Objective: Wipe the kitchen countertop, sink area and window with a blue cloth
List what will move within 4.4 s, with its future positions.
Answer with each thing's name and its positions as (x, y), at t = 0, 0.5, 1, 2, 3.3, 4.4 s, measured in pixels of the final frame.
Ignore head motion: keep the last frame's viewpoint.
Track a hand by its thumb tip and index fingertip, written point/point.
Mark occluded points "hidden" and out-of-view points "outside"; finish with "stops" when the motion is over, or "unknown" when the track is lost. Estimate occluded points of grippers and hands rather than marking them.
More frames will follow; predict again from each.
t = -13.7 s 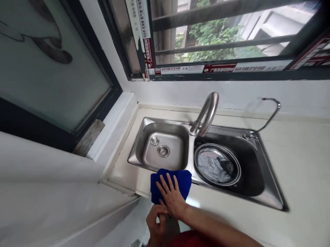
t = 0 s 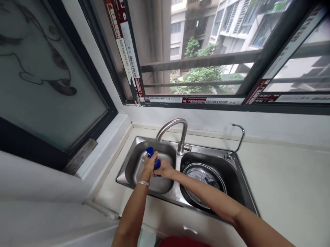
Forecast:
blue cloth: (154, 158) (152, 165) (147, 158) (179, 176) (160, 217) (176, 208)

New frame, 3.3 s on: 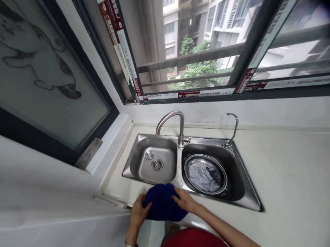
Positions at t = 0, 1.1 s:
blue cloth: (164, 202) (178, 193)
left hand: (149, 201)/(147, 195) (143, 189)/(143, 187)

